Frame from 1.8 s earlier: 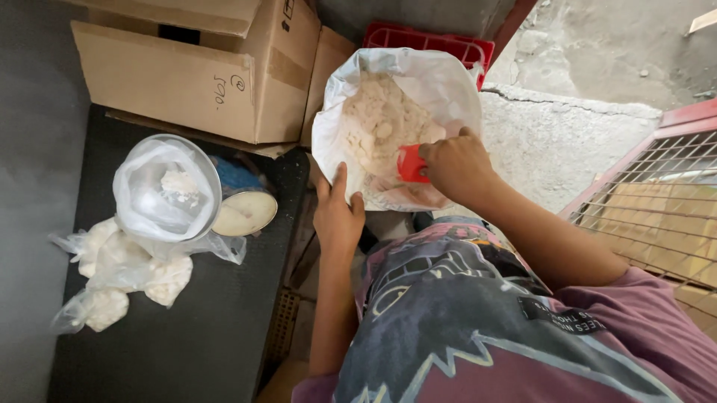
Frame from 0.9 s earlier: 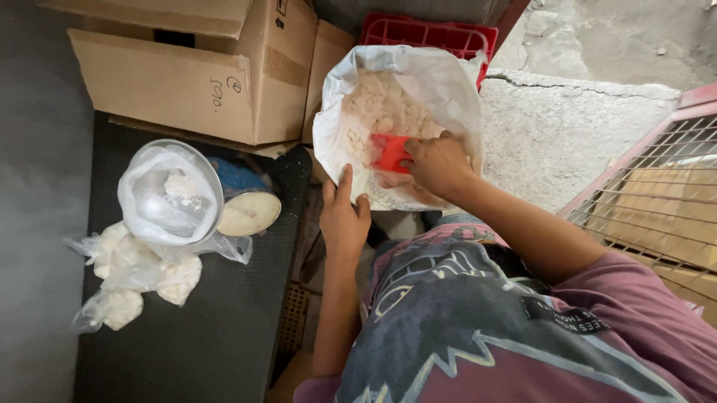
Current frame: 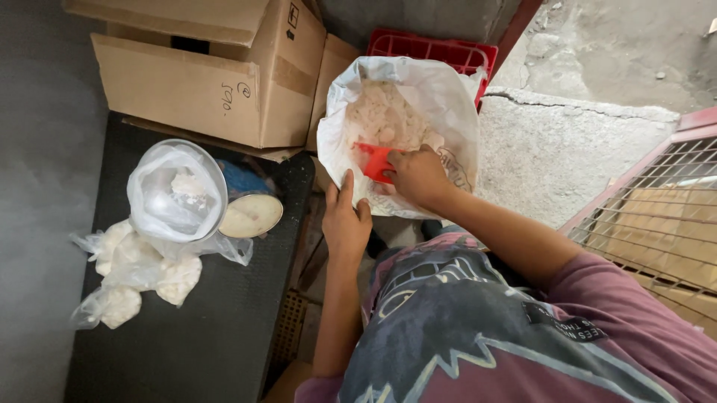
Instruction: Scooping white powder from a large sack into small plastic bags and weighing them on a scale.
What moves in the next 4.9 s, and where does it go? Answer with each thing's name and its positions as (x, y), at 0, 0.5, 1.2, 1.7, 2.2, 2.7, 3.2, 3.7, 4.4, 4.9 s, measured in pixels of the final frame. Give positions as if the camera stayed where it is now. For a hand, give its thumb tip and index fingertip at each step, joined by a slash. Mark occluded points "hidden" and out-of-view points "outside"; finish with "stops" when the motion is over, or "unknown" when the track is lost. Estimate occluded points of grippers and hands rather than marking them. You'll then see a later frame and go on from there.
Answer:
red plastic scoop: (380, 163) (386, 150) (396, 149) (382, 143) (297, 173) (203, 223) (159, 239) (137, 244) (129, 239) (148, 227)
left hand: (364, 201)/(349, 171) (362, 203)/(347, 173) (353, 195)/(332, 166) (319, 185)/(291, 156) (255, 213)/(220, 195) (190, 259)/(149, 249) (175, 267)/(139, 256) (170, 256)/(141, 242) (165, 257)/(129, 245) (152, 267)/(107, 254)
right hand: (381, 184)/(397, 172) (391, 160)/(401, 153) (409, 161)/(421, 150) (404, 161)/(418, 148) (325, 185)/(339, 167) (230, 226)/(238, 205) (176, 240)/(171, 226) (154, 246)/(149, 237) (146, 238)/(146, 235) (173, 231)/(172, 213)

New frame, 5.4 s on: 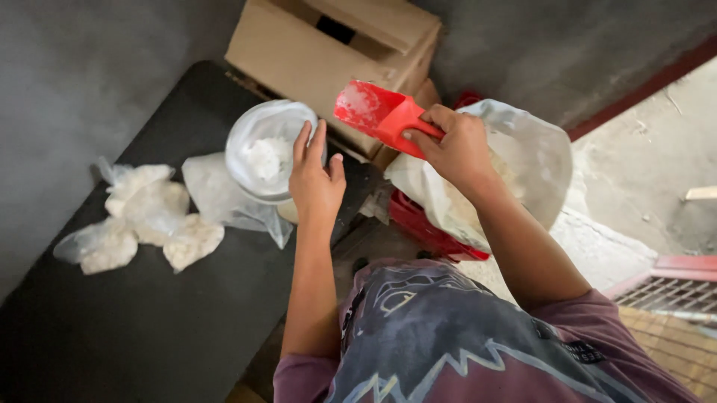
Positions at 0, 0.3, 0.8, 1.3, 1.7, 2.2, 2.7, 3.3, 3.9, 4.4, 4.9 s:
red plastic scoop: (388, 118) (447, 112) (527, 126) (530, 153) (514, 158) (497, 186) (488, 179) (470, 170) (503, 175) (512, 173) (438, 158)
left hand: (335, 157)/(320, 122) (391, 150)/(383, 114) (455, 150)/(459, 110) (464, 161)/(464, 124) (459, 169)/(458, 133) (460, 180)/(459, 146) (460, 183)/(460, 149) (459, 184)/(463, 151) (460, 182)/(457, 150) (441, 175)/(435, 145) (376, 178)/(364, 151)
right hand: (408, 134)/(426, 126) (464, 132)/(485, 125) (543, 147)/(561, 145) (544, 171)/(561, 169) (523, 175)/(540, 174) (503, 196)/(516, 192) (490, 190)/(502, 188) (478, 185)/(485, 183) (515, 190)/(528, 187) (536, 193)/(550, 182) (461, 174)/(479, 160)

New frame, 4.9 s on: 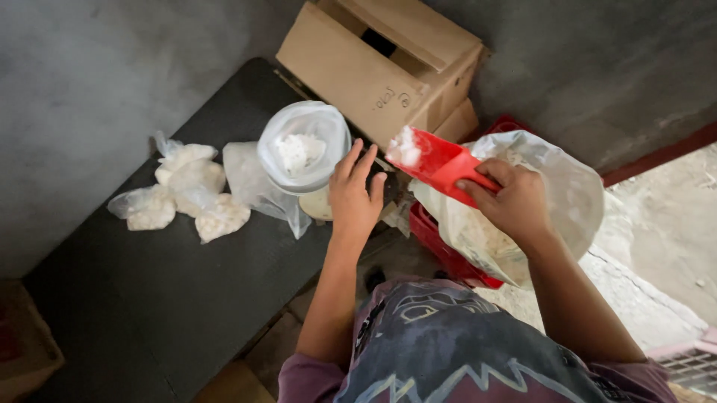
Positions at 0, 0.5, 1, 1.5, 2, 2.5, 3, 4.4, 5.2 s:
red plastic scoop: (441, 166) (364, 152) (322, 146) (301, 136) (289, 114) (298, 123) (357, 130) (517, 196) (486, 166)
left hand: (381, 176)/(374, 149) (314, 176)/(301, 150) (289, 174)/(273, 148) (285, 168)/(268, 149) (284, 170)/(271, 140) (280, 166)/(258, 135) (311, 159)/(297, 127) (446, 191)/(440, 161) (448, 192)/(447, 161)
right hand: (460, 184)/(480, 174) (387, 167)/(402, 154) (337, 156)/(344, 138) (315, 145)/(321, 131) (305, 150)/(308, 148) (315, 138)/(320, 124) (377, 145)/(391, 135) (527, 214)/(541, 211) (491, 180)/(503, 177)

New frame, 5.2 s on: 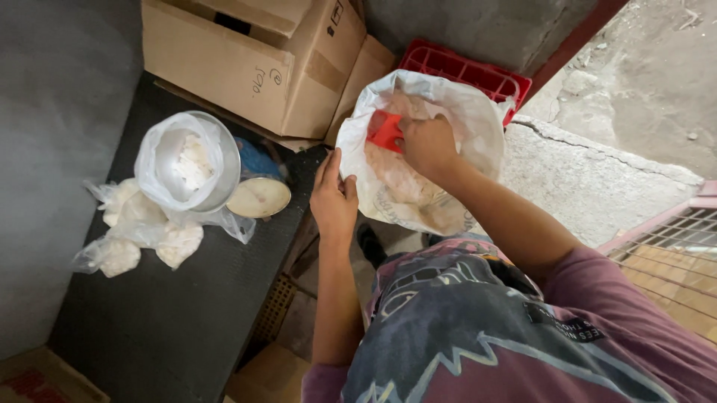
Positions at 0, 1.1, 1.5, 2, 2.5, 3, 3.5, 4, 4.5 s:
red plastic scoop: (388, 131) (395, 130) (405, 146) (412, 159) (349, 170) (268, 195) (183, 211) (161, 204) (133, 203)
left hand: (353, 177)/(337, 150) (356, 184)/(344, 156) (355, 184)/(340, 156) (341, 186)/(325, 159) (289, 201)/(265, 177) (237, 226)/(205, 206) (177, 248)/(140, 235) (197, 233)/(159, 221) (188, 231)/(151, 218)
right hand: (397, 143)/(408, 135) (409, 144)/(410, 136) (415, 157)/(427, 148) (431, 174)/(446, 162) (374, 181)/(387, 163) (297, 200)/(310, 184) (206, 215)/(212, 195) (176, 207)/(174, 190) (158, 207)/(163, 209)

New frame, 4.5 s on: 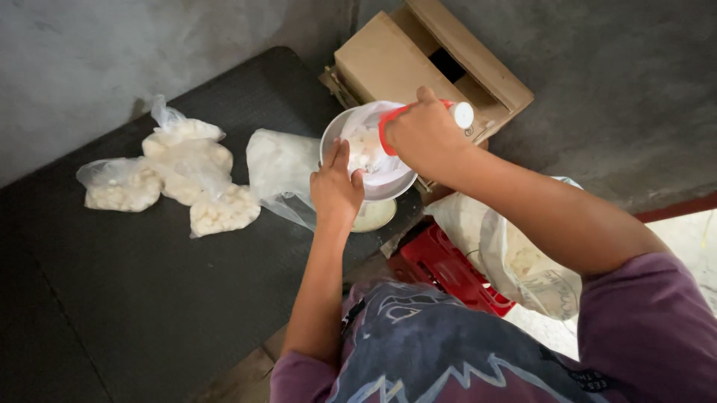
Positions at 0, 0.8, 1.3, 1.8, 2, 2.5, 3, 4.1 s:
red plastic scoop: (392, 123) (407, 138) (486, 168) (573, 202) (598, 219) (578, 260) (536, 264) (526, 245)
left hand: (360, 174)/(344, 142) (348, 166)/(332, 140) (434, 176)/(426, 148) (515, 201)/(515, 176) (530, 211)/(532, 186) (519, 253)/(522, 206) (517, 261)/(531, 214) (518, 263)/(527, 215)
right hand: (408, 142)/(414, 145) (429, 157)/(441, 146) (508, 186)/(519, 184) (590, 226)/(599, 226) (618, 244)/(628, 245) (585, 275)/(596, 272) (542, 278)/(551, 278) (528, 258)/(534, 257)

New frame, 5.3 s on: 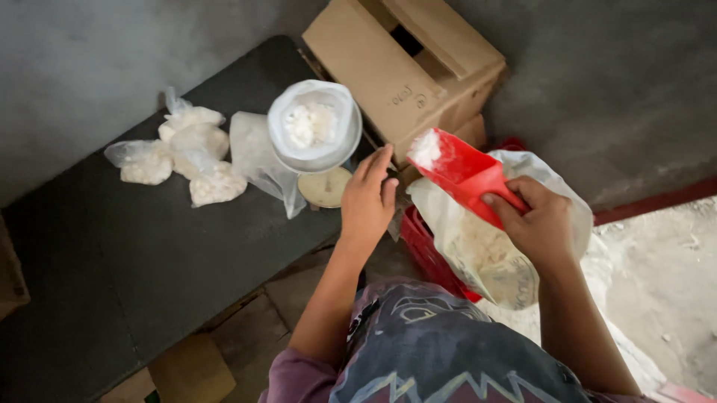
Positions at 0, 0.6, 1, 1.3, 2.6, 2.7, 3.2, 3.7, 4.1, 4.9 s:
red plastic scoop: (463, 176) (342, 119) (326, 109) (313, 94) (444, 144) (462, 145) (543, 191) (512, 219) (508, 210) (528, 203)
left hand: (393, 181)/(389, 147) (285, 121)/(289, 97) (301, 99)/(313, 89) (301, 95)/(319, 86) (372, 125)/(380, 100) (389, 131)/(398, 106) (455, 187)/(467, 161) (470, 222)/(469, 188) stops
right hand: (489, 198)/(502, 188) (363, 128)/(375, 113) (336, 114)/(342, 100) (330, 101)/(332, 104) (464, 160)/(475, 159) (482, 164)/(493, 165) (560, 207)/(578, 209) (525, 227)/(530, 228) (511, 221)/(523, 221) (537, 217)/(551, 216)

